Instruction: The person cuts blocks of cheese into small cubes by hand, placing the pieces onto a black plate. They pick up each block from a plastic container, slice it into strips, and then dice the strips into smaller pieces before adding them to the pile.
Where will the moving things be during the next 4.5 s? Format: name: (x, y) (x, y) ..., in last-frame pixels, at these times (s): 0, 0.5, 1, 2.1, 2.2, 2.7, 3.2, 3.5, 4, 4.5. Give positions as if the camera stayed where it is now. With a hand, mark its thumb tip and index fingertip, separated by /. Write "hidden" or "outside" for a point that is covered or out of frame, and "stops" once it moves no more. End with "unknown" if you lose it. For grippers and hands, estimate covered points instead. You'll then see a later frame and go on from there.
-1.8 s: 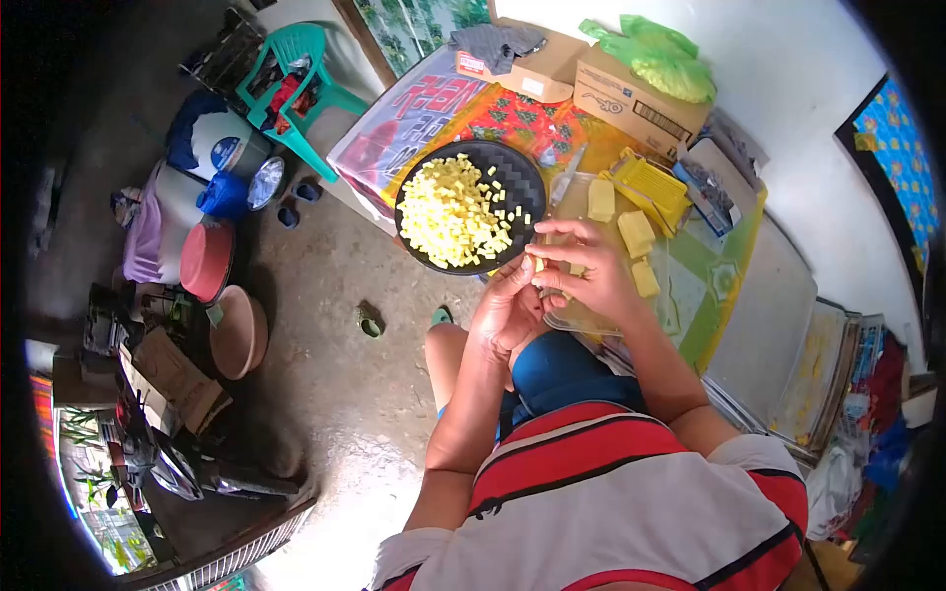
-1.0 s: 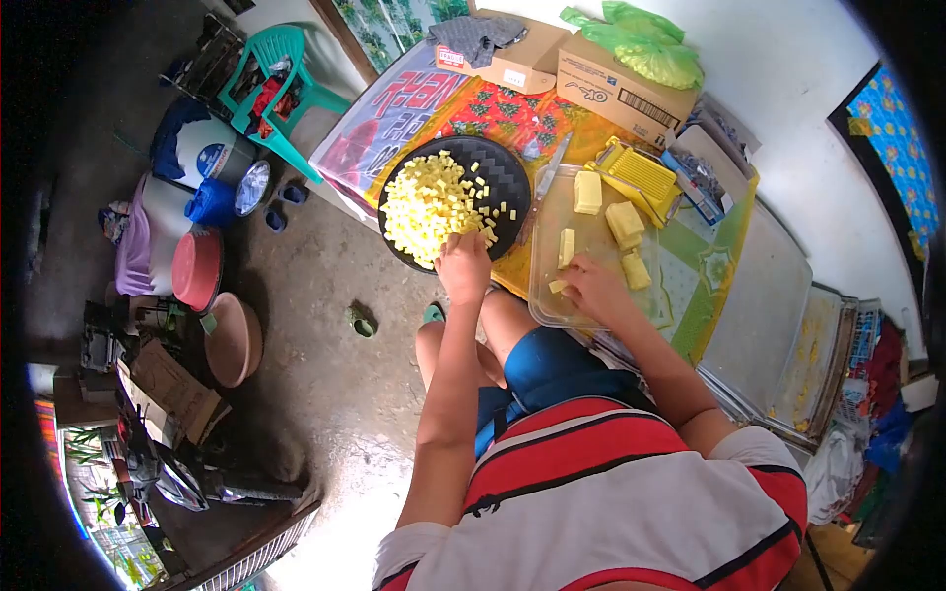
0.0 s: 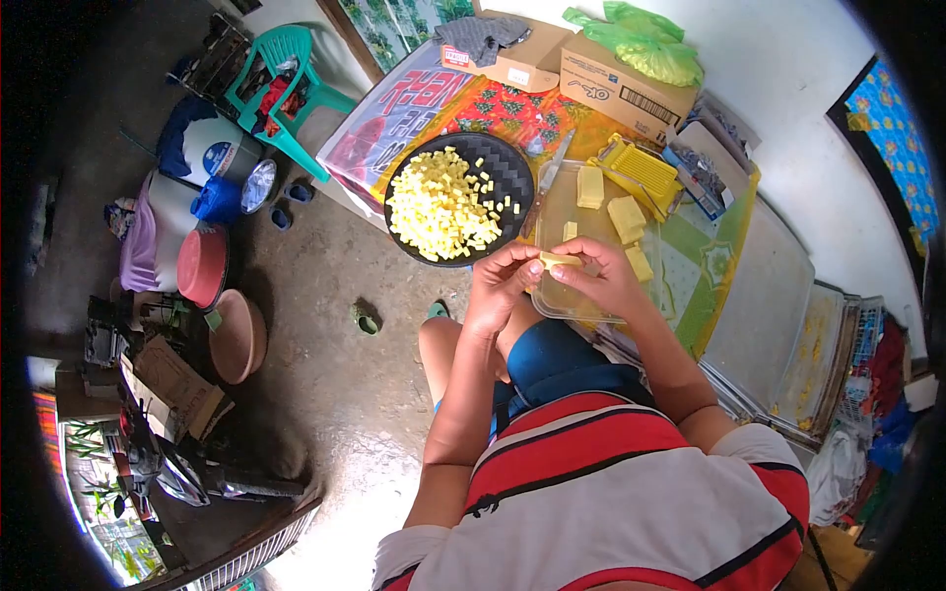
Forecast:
small yellow cheese strip: (559, 260) (568, 241) (567, 254) (569, 251) (565, 252) (559, 246) (543, 239) (519, 209) (504, 206) (529, 233)
left hand: (537, 264)/(540, 253) (520, 252)/(537, 249) (540, 261)/(540, 254) (548, 266)/(550, 255) (545, 264)/(547, 253) (535, 261)/(538, 250) (520, 252)/(529, 246) (487, 245)/(495, 243) (474, 251)/(479, 250) (477, 238)/(490, 231)
right hand: (559, 271)/(555, 254) (572, 247)/(560, 228) (554, 261)/(550, 252) (558, 255)/(552, 245) (557, 255)/(553, 242) (551, 259)/(547, 237) (540, 250)/(533, 231) (511, 222)/(510, 204) (505, 210)/(500, 200) (537, 237)/(525, 222)

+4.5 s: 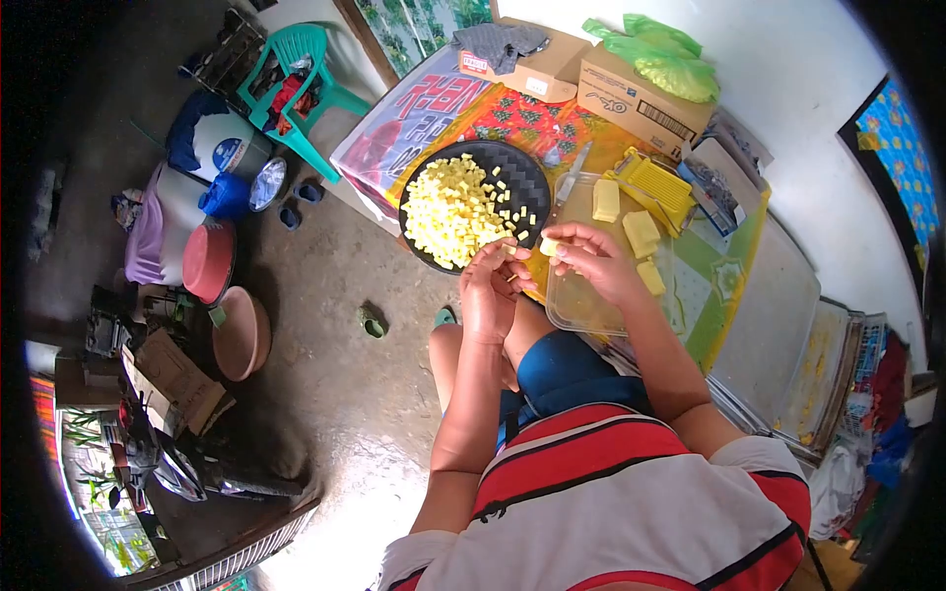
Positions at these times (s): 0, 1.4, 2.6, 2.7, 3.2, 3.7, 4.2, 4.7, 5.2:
small yellow cheese strip: (550, 247) (583, 267) (586, 288) (589, 284) (581, 274) (583, 279) (583, 279) (561, 240) (532, 226)
left hand: (498, 250)/(511, 243) (562, 269)/(563, 267) (554, 307)/(555, 250) (557, 308)/(558, 249) (564, 280)/(565, 263) (559, 283)/(565, 274) (557, 282)/(564, 275) (530, 276)/(538, 273) (509, 275)/(514, 276)
right hand: (558, 251)/(547, 235) (574, 277)/(572, 268) (571, 295)/(575, 282) (573, 293)/(576, 281) (575, 281)/(572, 272) (575, 290)/(576, 276) (575, 287)/(578, 277) (554, 247)/(556, 240) (524, 232)/(525, 223)

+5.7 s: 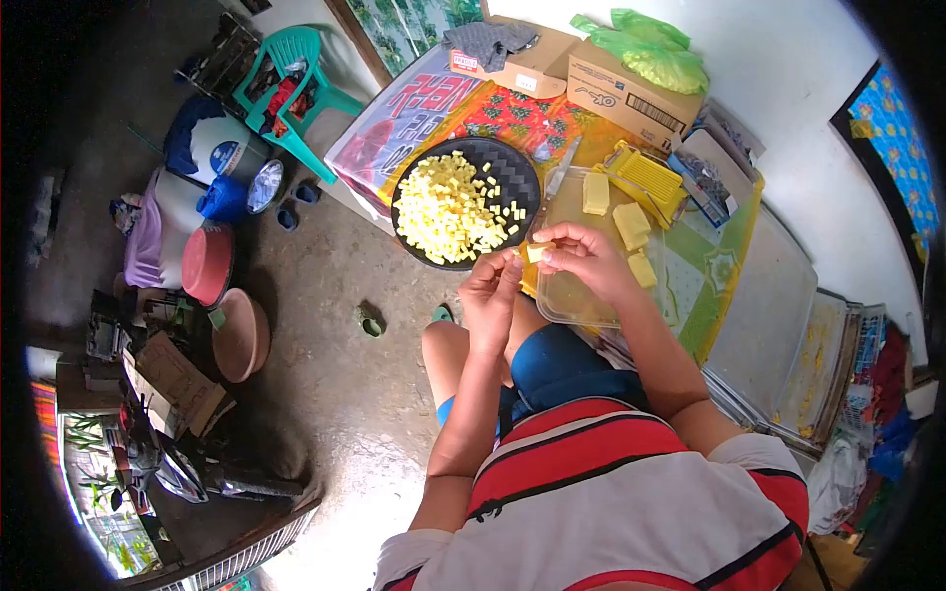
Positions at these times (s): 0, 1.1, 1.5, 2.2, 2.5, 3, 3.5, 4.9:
small yellow cheese strip: (538, 253) (557, 260) (559, 259) (578, 264) (575, 265) (573, 271) (566, 269) (549, 229)
left hand: (516, 260)/(517, 254) (538, 261)/(540, 255) (552, 263)/(550, 255) (558, 273)/(560, 265) (558, 275)/(559, 267) (562, 282)/(563, 271) (554, 277)/(559, 269) (531, 277)/(540, 271)
right hand: (548, 256)/(536, 238) (567, 265)/(560, 250) (564, 264)/(562, 252) (577, 275)/(567, 252) (572, 274)/(565, 257) (575, 283)/(566, 260) (572, 278)/(562, 256) (548, 235)/(548, 227)

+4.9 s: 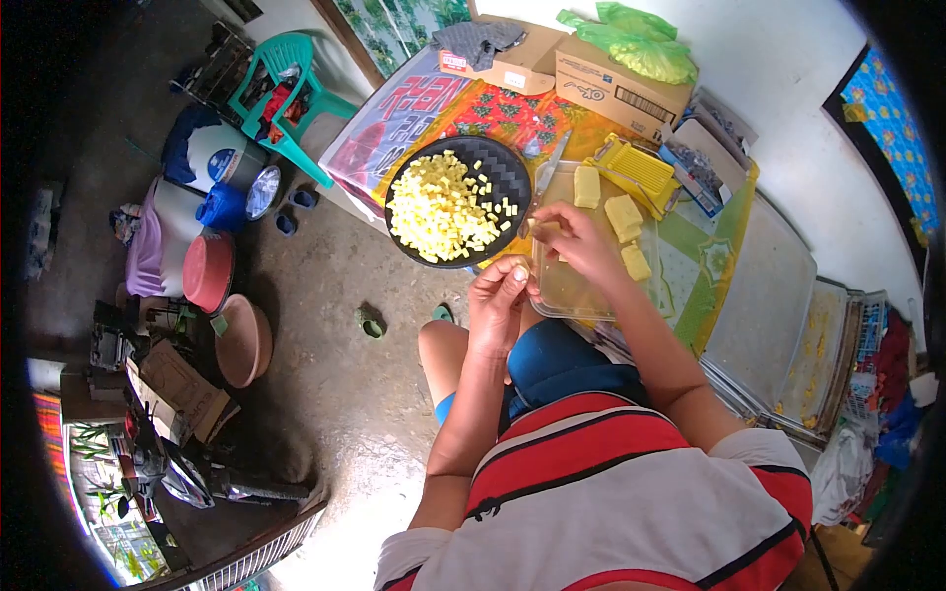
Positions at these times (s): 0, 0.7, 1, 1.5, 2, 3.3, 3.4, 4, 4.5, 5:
small yellow cheese strip: (537, 223) (513, 215) (556, 230) (566, 234) (565, 237) (563, 247) (564, 243) (552, 265) (553, 265) (549, 256)
left hand: (518, 271)/(527, 265) (490, 263)/(507, 262) (486, 264)/(500, 266) (493, 245)/(493, 240) (518, 232)/(513, 224) (546, 255)/(553, 257) (544, 256)/(549, 254) (549, 268)/(548, 250) stops
right hand: (536, 229)/(536, 221) (515, 214)/(509, 209) (562, 231)/(553, 221) (576, 237)/(565, 222) (572, 249)/(567, 226) (571, 248)/(560, 231) (575, 245)/(563, 228) (559, 276)/(549, 265) (565, 260)/(556, 255) (559, 265)/(547, 249)

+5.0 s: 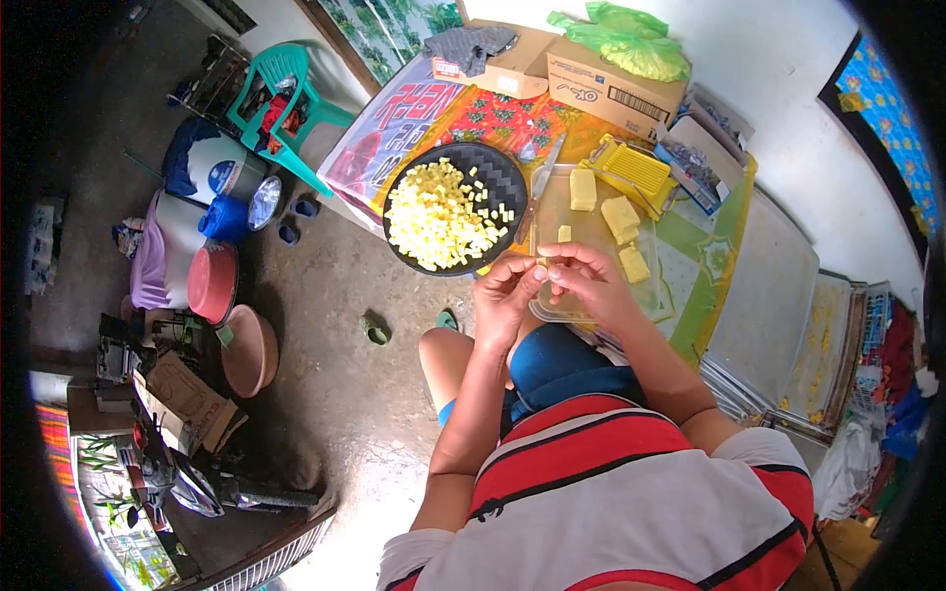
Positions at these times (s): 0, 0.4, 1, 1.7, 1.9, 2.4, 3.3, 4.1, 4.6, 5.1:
small yellow cheese strip: (542, 263) (545, 267) (489, 224) (506, 250) (512, 259) (518, 269) (520, 276) (520, 273) (488, 223) (484, 217)
left hand: (541, 273)/(540, 264) (537, 275)/(541, 271) (471, 267)/(477, 273) (484, 266)/(485, 264) (495, 268)/(494, 263) (508, 276)/(510, 272) (517, 285)/(514, 275) (511, 282)/(514, 276) (462, 278)/(472, 283) (453, 278)/(466, 271)
right hand: (552, 272)/(541, 257) (552, 273)/(539, 259) (498, 240)/(488, 223) (514, 251)/(504, 236) (523, 258)/(511, 246) (528, 268)/(525, 257) (533, 283)/(529, 269) (531, 279)/(518, 264) (489, 230)/(484, 220) (488, 212)/(483, 213)

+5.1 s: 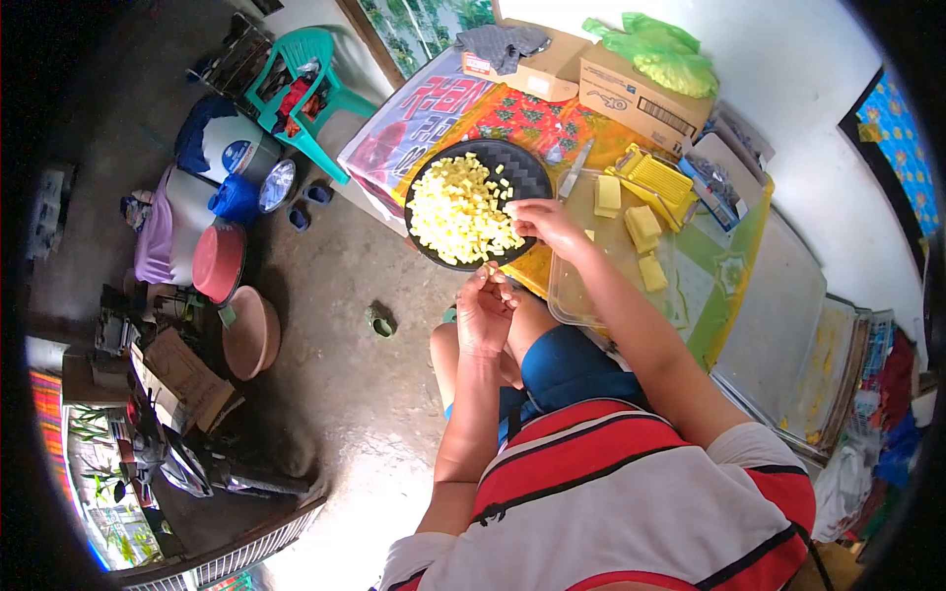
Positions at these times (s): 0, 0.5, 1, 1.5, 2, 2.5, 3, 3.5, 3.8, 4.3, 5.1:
small yellow cheese strip: (511, 214) (536, 229) (508, 207) hidden hidden hidden hidden hidden hidden hidden hidden
flat yellow cheese slab: (588, 236) (588, 236) (588, 236) (590, 252) (593, 251) (640, 256) (645, 265) (634, 271) (627, 277) (620, 281) (629, 282)
left hand: (481, 272)/(493, 267) (488, 273)/(500, 271) (485, 278)/(493, 285) (508, 274)/(515, 273) (536, 285)/(543, 281) (578, 296)/(567, 290) (571, 289)/(566, 280) (606, 291)/(606, 268) (597, 284)/(601, 272) (594, 271)/(600, 275) (575, 262)/(598, 272)
right hand: (515, 210)/(510, 211) (547, 231)/(531, 215) (510, 209)/(506, 199) (598, 259)/(583, 238) (588, 260)/(601, 231) (632, 266)/(628, 228) (625, 281)/(632, 229) (618, 292)/(619, 239) (616, 295)/(613, 242) (615, 294)/(607, 249) (621, 293)/(607, 251)

